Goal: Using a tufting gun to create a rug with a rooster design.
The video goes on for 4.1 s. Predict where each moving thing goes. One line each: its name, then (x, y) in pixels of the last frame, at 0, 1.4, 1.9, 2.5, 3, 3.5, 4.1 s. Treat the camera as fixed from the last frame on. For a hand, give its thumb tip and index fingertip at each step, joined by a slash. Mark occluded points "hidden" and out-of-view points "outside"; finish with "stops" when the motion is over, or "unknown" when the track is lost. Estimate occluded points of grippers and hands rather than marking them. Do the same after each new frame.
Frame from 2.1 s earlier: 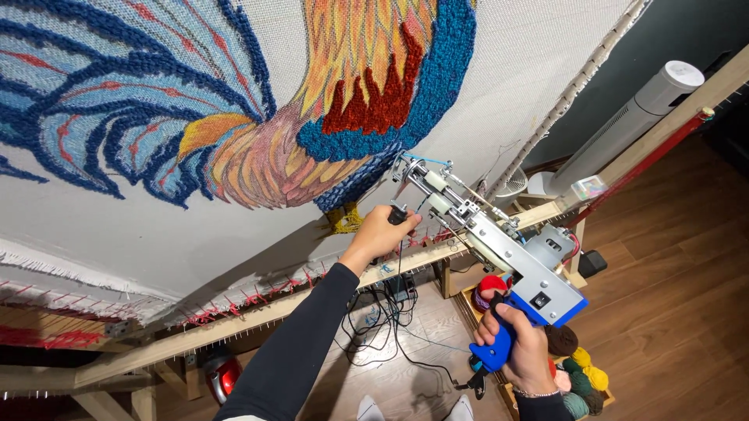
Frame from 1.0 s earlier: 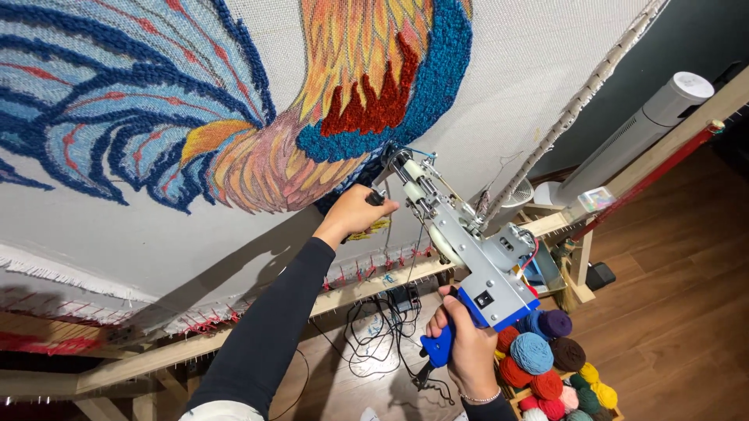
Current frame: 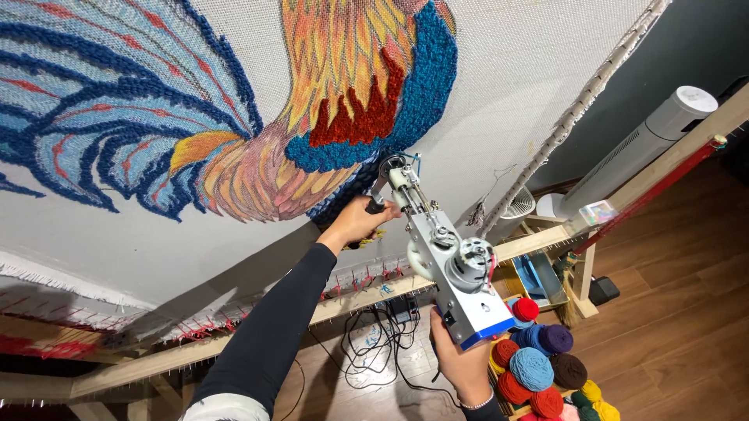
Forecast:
silver and blue tufting gun: (451, 260) (502, 278) (510, 275) (497, 267) (511, 275) (524, 277) (519, 274)
left hand: (392, 210)/(396, 211) (437, 234)/(437, 226) (441, 235)/(439, 240) (428, 238)/(432, 240) (422, 237)/(424, 224) (394, 174)/(399, 174) (395, 177)/(402, 179)
right hand: (434, 315)/(438, 310) (500, 340)/(498, 343) (508, 339)/(505, 342) (495, 328)/(485, 316) (510, 338)/(506, 341) (526, 343)/(520, 341) (521, 339)/(517, 339)

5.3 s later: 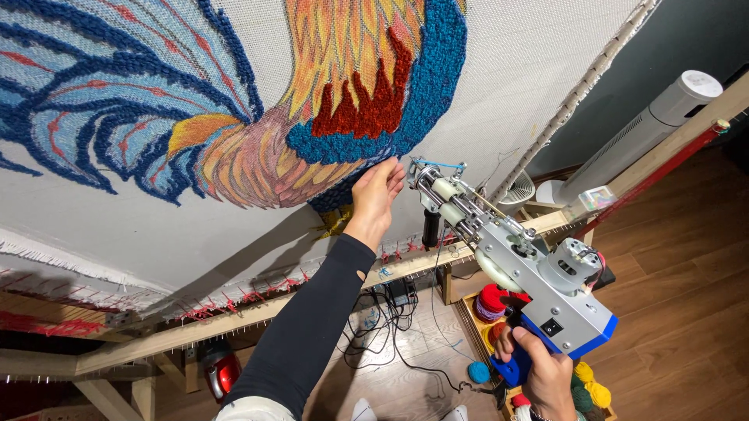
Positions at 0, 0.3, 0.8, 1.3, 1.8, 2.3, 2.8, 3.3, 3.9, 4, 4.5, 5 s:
silver and blue tufting gun: (518, 264) (520, 262) (516, 262) (510, 261) (501, 257) (500, 257) (491, 254) (457, 252) (456, 250) (456, 250) (447, 249) (443, 252)
left hand: (392, 160)/(395, 162) (393, 180)/(392, 185) (395, 224)/(395, 207) (426, 243)/(415, 214) (432, 227)/(428, 219) (430, 227)/(427, 221) (423, 223)/(420, 221) (389, 204)/(372, 222) (393, 201)/(374, 218) (394, 201)/(375, 218) (395, 198)/(390, 212) (395, 199)/(383, 216)
right hand: (519, 330)/(514, 326) (521, 328)/(514, 322) (519, 329)/(512, 323) (515, 328)/(509, 318) (502, 323)/(494, 312) (500, 323)/(489, 308) (490, 316)/(481, 299) (434, 302)/(427, 290) (434, 301)/(429, 293) (435, 300)/(430, 291) (430, 306)/(431, 296) (427, 312)/(432, 300)

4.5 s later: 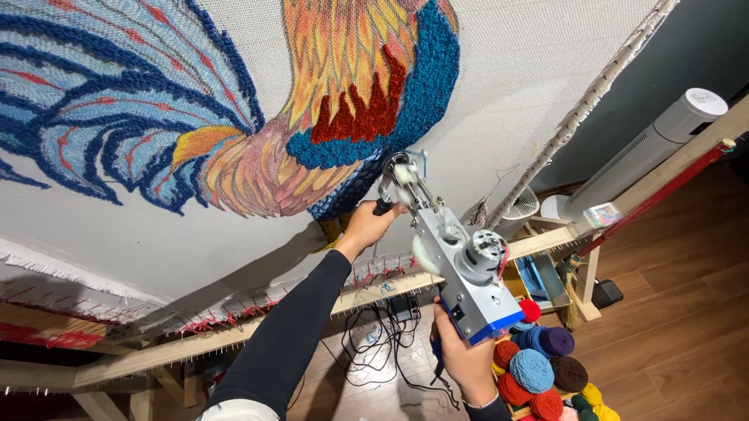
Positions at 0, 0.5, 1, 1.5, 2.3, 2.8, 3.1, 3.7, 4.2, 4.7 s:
silver and blue tufting gun: (454, 255) (451, 258) (464, 270) (517, 283) (541, 273) (548, 271) (546, 271) stops
left hand: (404, 206)/(399, 220) (403, 207)/(392, 223) (416, 221)/(406, 222) (451, 244)/(450, 250) (447, 242)/(457, 227) (392, 171)/(401, 174) (398, 168)/(402, 170) (419, 199)/(411, 203) (399, 168)/(392, 165) (400, 196)/(395, 198)
right hand: (438, 310)/(439, 301) (435, 316)/(440, 304) (451, 332)/(454, 334) (515, 350)/(517, 350) (540, 344)/(534, 337) (546, 342)/(538, 325) stops

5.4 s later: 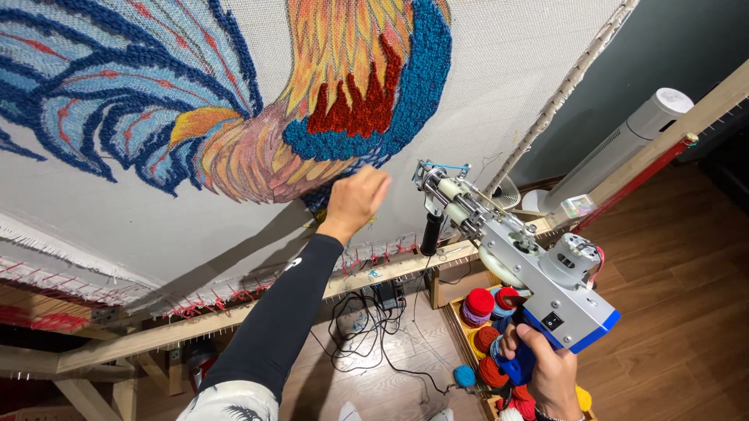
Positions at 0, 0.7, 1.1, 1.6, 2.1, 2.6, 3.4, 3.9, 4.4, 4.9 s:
silver and blue tufting gun: (522, 261) (518, 263) (515, 265) (507, 256) (505, 252) (498, 250) (486, 244) (462, 237) (434, 241) (445, 243)
left hand: (389, 183)/(385, 179) (381, 158)/(370, 161) (377, 152)/(363, 168) (429, 231)/(423, 227) (426, 221)/(428, 222) (433, 227)/(418, 234) (424, 226)/(405, 228) (397, 202)/(399, 210) (389, 193)/(388, 197) (396, 195)/(393, 189)
right hand: (522, 327)/(518, 319) (521, 332)/(516, 325) (519, 334)/(514, 329) (515, 328)/(507, 314) (511, 322)/(503, 308) (504, 319)/(498, 312) (492, 311)/(486, 308) (460, 297)/(460, 291) (420, 294)/(419, 289) (429, 299)/(427, 292)

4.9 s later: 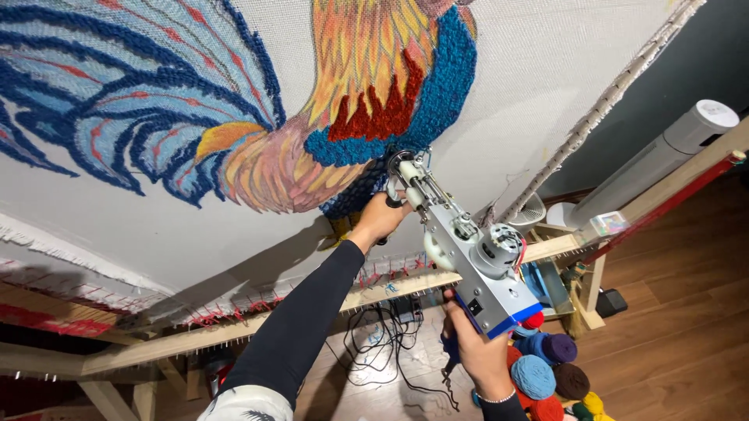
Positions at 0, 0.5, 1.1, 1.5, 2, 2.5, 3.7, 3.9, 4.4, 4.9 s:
silver and blue tufting gun: (466, 250) (494, 257) (504, 260) (499, 258) (491, 252) (465, 250) (511, 256) (510, 257) (502, 256) (493, 248)
left hand: (417, 202)/(413, 196) (430, 218)/(432, 219) (439, 226)/(441, 232) (433, 224)/(437, 228) (429, 217)/(425, 224) (417, 210)/(406, 204) (445, 223)/(441, 224) (446, 228)/(434, 231) (440, 231)/(438, 235) (435, 222)/(427, 225)
right hand: (450, 306)/(447, 299) (485, 321)/(479, 302) (499, 325)/(488, 305) (496, 322)/(484, 302) (481, 312)/(475, 294) (456, 307)/(455, 299) (511, 325)/(499, 303) (510, 325)/(497, 305) (504, 321)/(492, 301) (488, 311)/(480, 291)

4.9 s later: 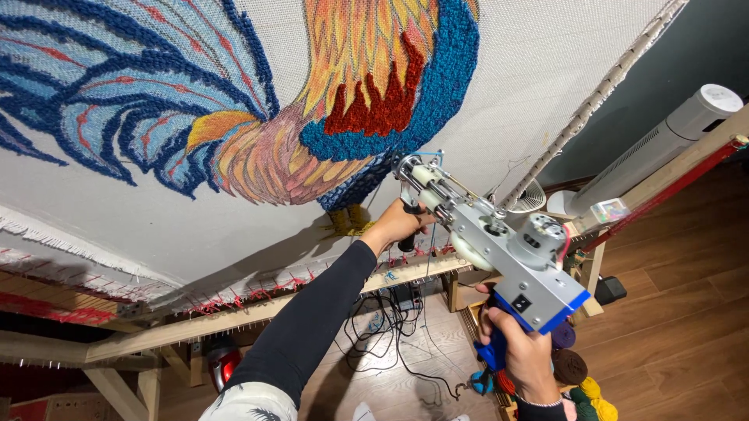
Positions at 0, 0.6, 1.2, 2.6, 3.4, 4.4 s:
silver and blue tufting gun: (496, 244) (452, 246) (463, 245) (498, 254) (456, 249) (526, 259)
left hand: (436, 218)/(428, 221) (409, 206)/(406, 204) (412, 205)/(409, 205) (432, 220)/(428, 225) (409, 208)/(403, 209) (445, 219)/(441, 222)
right hand: (491, 310)/(483, 289) (447, 310)/(451, 310) (456, 307)/(453, 299) (499, 322)/(483, 298) (445, 312)/(443, 303) (523, 333)/(507, 309)

